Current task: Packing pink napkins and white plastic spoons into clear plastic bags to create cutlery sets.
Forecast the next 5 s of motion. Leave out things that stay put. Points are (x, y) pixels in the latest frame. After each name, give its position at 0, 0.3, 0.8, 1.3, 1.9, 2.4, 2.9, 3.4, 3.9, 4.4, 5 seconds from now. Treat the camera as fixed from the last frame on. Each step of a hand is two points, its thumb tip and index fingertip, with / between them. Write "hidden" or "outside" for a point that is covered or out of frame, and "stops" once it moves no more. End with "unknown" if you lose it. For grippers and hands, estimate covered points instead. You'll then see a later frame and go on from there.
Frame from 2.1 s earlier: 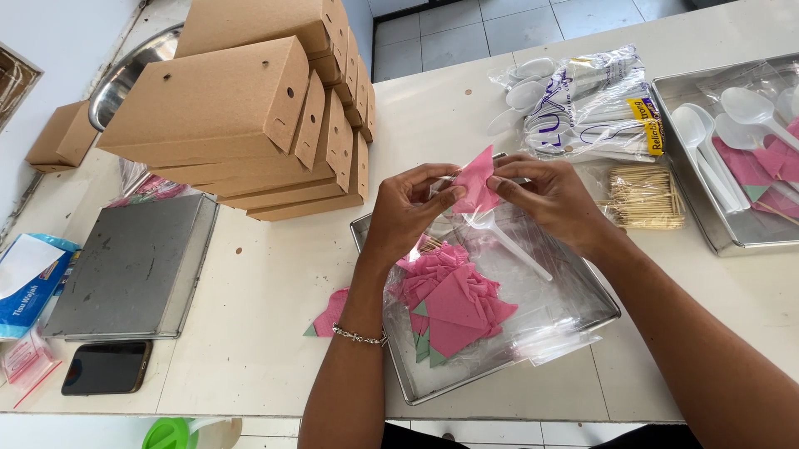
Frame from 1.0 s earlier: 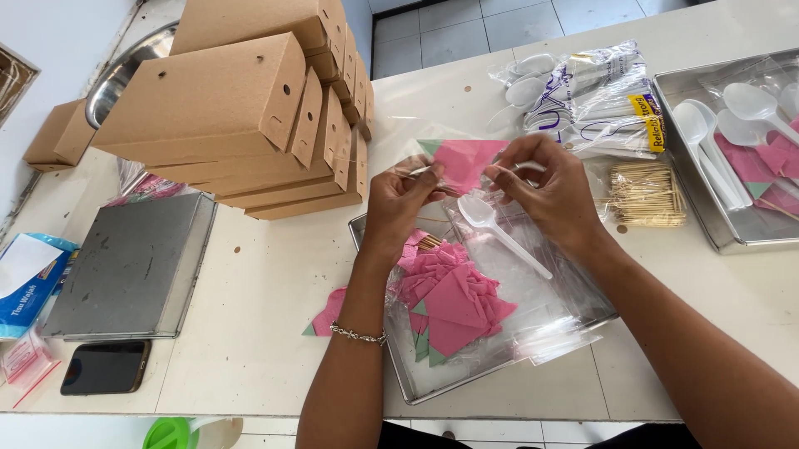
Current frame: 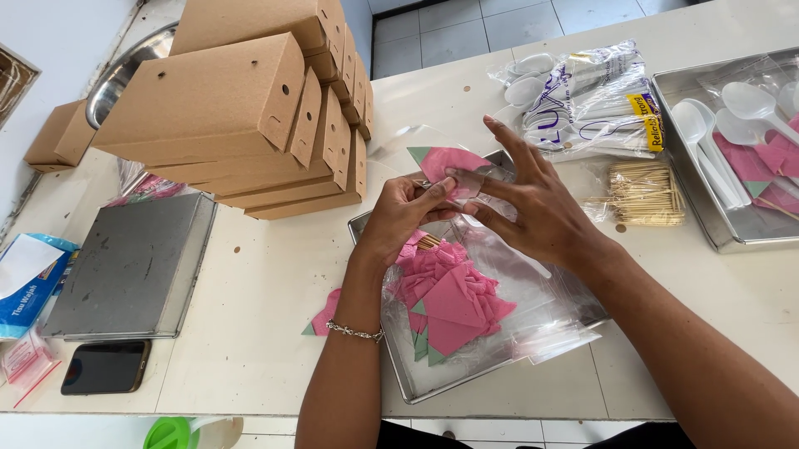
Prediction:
folded pink napkin with green tip: (447, 163) (448, 158) (446, 164) (417, 152) (400, 147) (405, 146) (406, 147) (400, 143) (409, 145) (406, 144) (387, 139)
clear plastic bag: (442, 162) (443, 154) (450, 170) (438, 167) (428, 163) (434, 160) (437, 156) (434, 153) (443, 154) (439, 156) (423, 149)
white plastic spoon: (501, 232) (501, 232) (501, 232) (501, 232) (484, 215) (571, 135) (522, 150) (493, 160) (463, 157) (441, 155) (418, 148)
left hand: (454, 179)/(459, 181) (451, 177)/(467, 179) (445, 174)/(457, 178) (423, 160)/(438, 159) (410, 152)/(414, 155) (410, 153)/(418, 149) (414, 155)/(419, 151) (408, 150)/(418, 148) (416, 157)/(422, 154) (426, 159)/(432, 163) (405, 156)/(411, 156)
right hand: (467, 207)/(450, 180) (469, 216)/(451, 176) (466, 221)/(449, 176) (479, 204)/(462, 176) (489, 225)/(482, 194) (560, 126)/(587, 98) (533, 140)/(552, 122) (525, 140)/(523, 139) (509, 154)/(516, 148) (488, 176)/(507, 173) (445, 235)/(426, 221)

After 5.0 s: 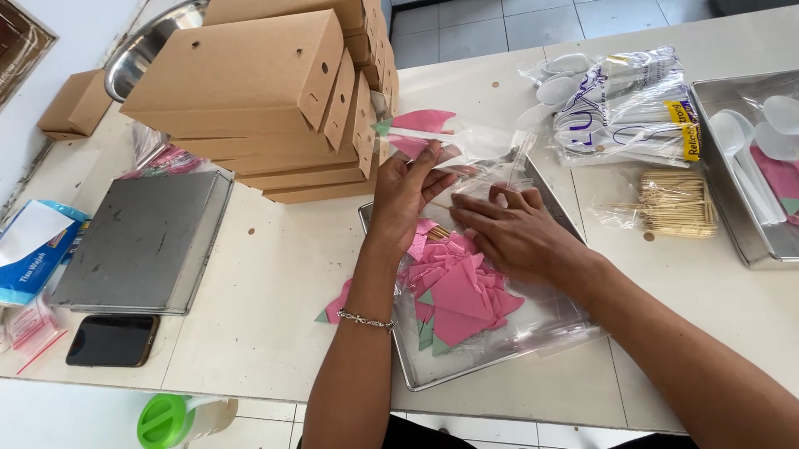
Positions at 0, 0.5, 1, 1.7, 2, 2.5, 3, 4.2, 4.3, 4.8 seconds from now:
folded pink napkin with green tip: (418, 128) (420, 129) (420, 128) (406, 126) (413, 128) (417, 130) (430, 133) (438, 139) (443, 140) (468, 161)
clear plastic bag: (454, 141) (456, 141) (456, 140) (443, 136) (449, 139) (454, 140) (464, 147) (479, 146) (485, 143) (515, 149)
white plastic spoon: (453, 140) (455, 139) (455, 141) (442, 133) (448, 138) (453, 139) (466, 147) (478, 145) (484, 143) (514, 152)
wooden toothpick: (441, 206) (438, 214) (436, 221) (489, 190) (523, 151) (524, 170) (494, 174) (477, 167) (481, 163) (514, 171)
left hand: (437, 147)/(441, 148) (436, 149)/(438, 149) (440, 147)/(442, 147) (429, 137)/(447, 149) (433, 142)/(448, 151) (437, 142)/(452, 153) (450, 151)/(454, 150) (455, 156)/(471, 158) (459, 153)/(477, 156) (446, 152)/(445, 136)
right hand: (470, 231)/(450, 216) (474, 240)/(458, 227) (470, 242)/(455, 236) (528, 221)/(501, 201) (553, 182)/(537, 160) (543, 172)/(540, 163) (523, 173)/(527, 168) (523, 169)/(548, 128) (533, 161)/(562, 119) (586, 132)/(613, 88)

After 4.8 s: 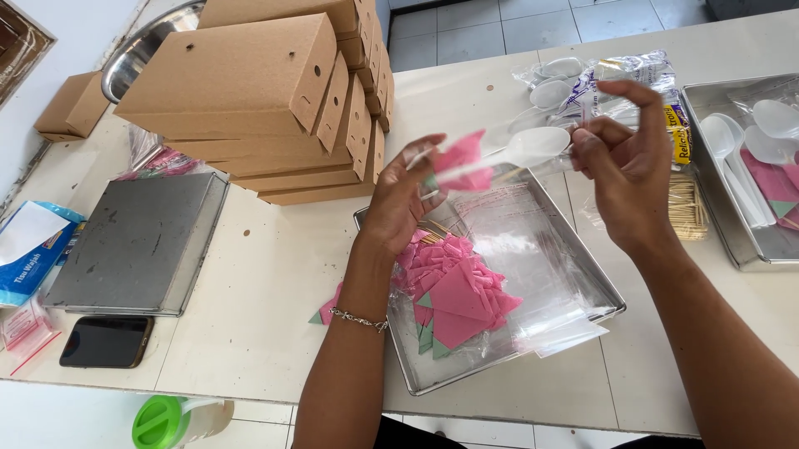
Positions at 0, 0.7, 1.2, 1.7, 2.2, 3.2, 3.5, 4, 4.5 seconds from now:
folded pink napkin with green tip: (459, 165) (494, 190) (497, 196) (529, 210) (516, 229) (643, 84) outside outside outside
clear plastic bag: (506, 152) (506, 140) (521, 153) (533, 172) (516, 187) (637, 38) outside outside outside
white plastic spoon: (504, 156) (508, 152) (516, 171) (528, 178) (511, 196) (639, 33) outside outside outside
wooden toothpick: (506, 175) (522, 169) (529, 189) (551, 193) (540, 203) hidden hidden hidden hidden
left hand: (438, 156)/(437, 139) (474, 187)/(476, 168) (478, 192)/(482, 175) (475, 181)/(485, 156) (486, 198)/(495, 190) (449, 157)/(458, 140) (457, 161)/(467, 152) (447, 167)/(458, 160) (434, 171)/(447, 166)
right hand: (576, 136)/(601, 93) (547, 143)/(606, 74) (564, 136)/(561, 142) (567, 139)/(563, 137) (551, 146)/(551, 146) (643, 96)/(646, 91) outside (633, 193)/(630, 166) (502, 243)/(495, 222)

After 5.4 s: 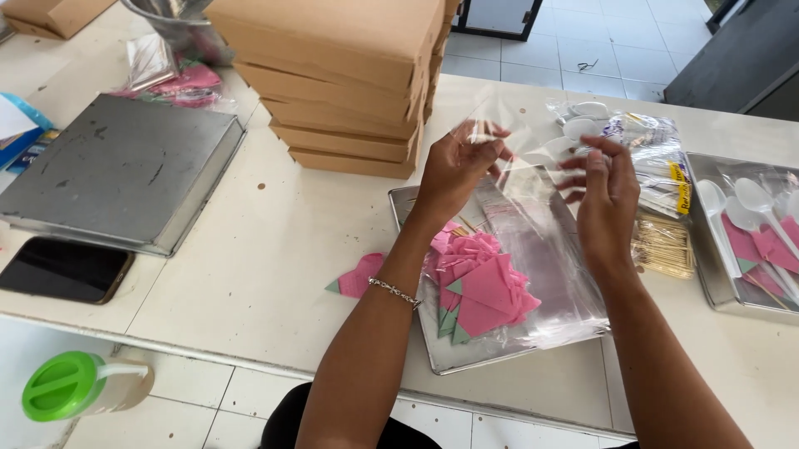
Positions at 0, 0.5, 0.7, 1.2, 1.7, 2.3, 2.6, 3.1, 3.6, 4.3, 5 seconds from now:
clear plastic bag: (514, 156) (468, 126) (478, 123) (502, 133) (524, 144) (484, 138) (504, 221) (497, 221) (501, 231) stops
folded pink napkin with green tip: (484, 287) (484, 287) (484, 287) (519, 275) (605, 156) (608, 170) (603, 170) (596, 172) (562, 190) (536, 199) (530, 200)
left hand: (503, 147)/(504, 134) (477, 127)/(487, 114) (485, 130)/(500, 126) (497, 143)/(510, 142) (513, 160)/(513, 167) (500, 131)/(507, 120) (535, 206)/(527, 213) (528, 210)/(520, 213) (534, 216)/(532, 210) (531, 215)/(530, 212) (522, 215)/(516, 215)
right hand: (600, 155)/(585, 139) (522, 240)/(521, 241) (475, 309)/(460, 262) (500, 285)/(494, 264) (589, 150)/(593, 140) (595, 169)/(598, 156) (595, 175)/(607, 147) (590, 177)/(602, 159) (563, 204)/(571, 172) (560, 208)/(556, 181) (563, 196)/(568, 169)

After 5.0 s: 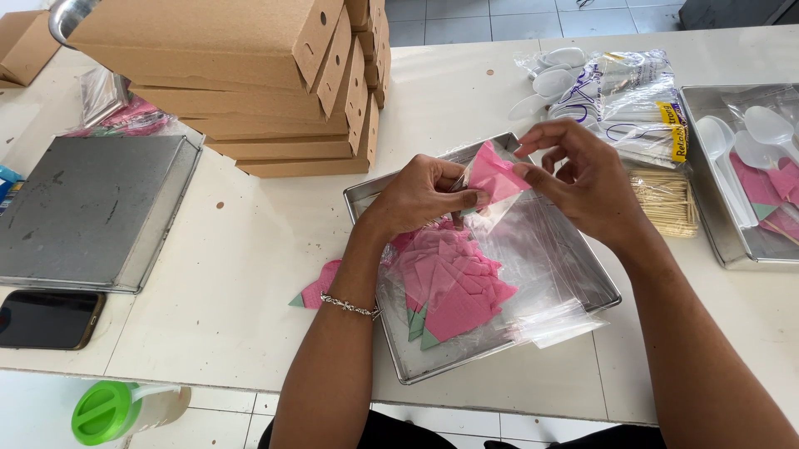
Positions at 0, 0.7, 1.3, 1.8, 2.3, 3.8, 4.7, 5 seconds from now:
clear plastic bag: (454, 227) (453, 230) (455, 231) (447, 231) (483, 119) (464, 160) (458, 160) (446, 147)
folded pink napkin with green tip: (493, 177) (494, 188) (495, 195) (500, 177) (528, 123) (481, 162) (469, 160) (455, 148)
left hand: (479, 198)/(477, 198) (476, 203)/(476, 203) (479, 205)/(478, 208) (475, 174)/(488, 176) (405, 110)/(451, 122) (453, 137)/(480, 138) (467, 153)/(484, 156) (455, 142)/(470, 124)
right hand: (517, 171)/(519, 139) (509, 187)/(508, 183) (506, 184)/(508, 199) (512, 176)/(510, 179) (574, 118)/(536, 130) (477, 202)/(463, 155) stops

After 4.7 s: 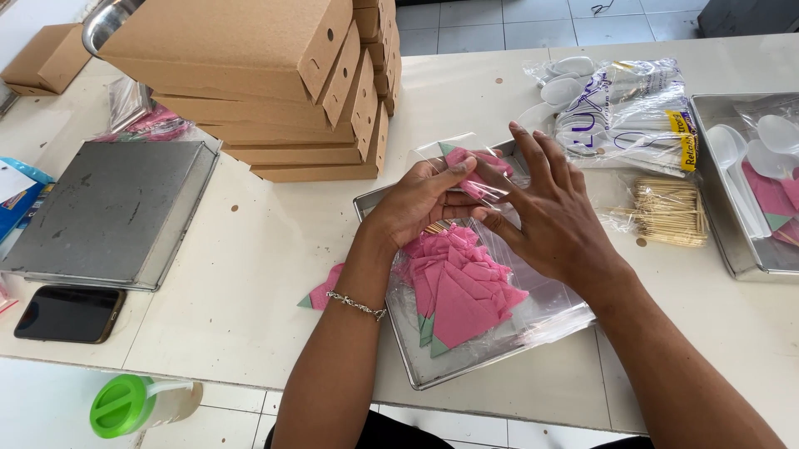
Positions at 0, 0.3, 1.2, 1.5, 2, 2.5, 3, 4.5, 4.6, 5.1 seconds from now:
clear plastic bag: (464, 168) (452, 156) (475, 163) (491, 124) (477, 23) (489, 147) (477, 232) (351, 188) (354, 191) (364, 204)
folded pink napkin with green tip: (476, 168) (461, 157) (476, 161) (489, 125) (491, 36) (484, 139) (450, 237) (356, 230) (358, 230) (360, 238)
left hand: (473, 162)/(491, 164) (462, 151)/(477, 133) (472, 155)/(480, 163) (483, 112)/(489, 126) (510, 22)/(517, 57) (500, 136)/(505, 160) (439, 246)/(450, 233) (356, 253)/(365, 257) (358, 255)/(366, 261) (353, 256)/(361, 253)
right hand: (479, 217)/(472, 167) (480, 213)/(469, 165) (481, 210)/(483, 189) (490, 192)/(484, 141) (492, 129)/(519, 112) (520, 230)/(506, 169) (545, 258)/(518, 238) (521, 231)/(508, 211) (491, 234)/(478, 219) (432, 221)/(435, 222)

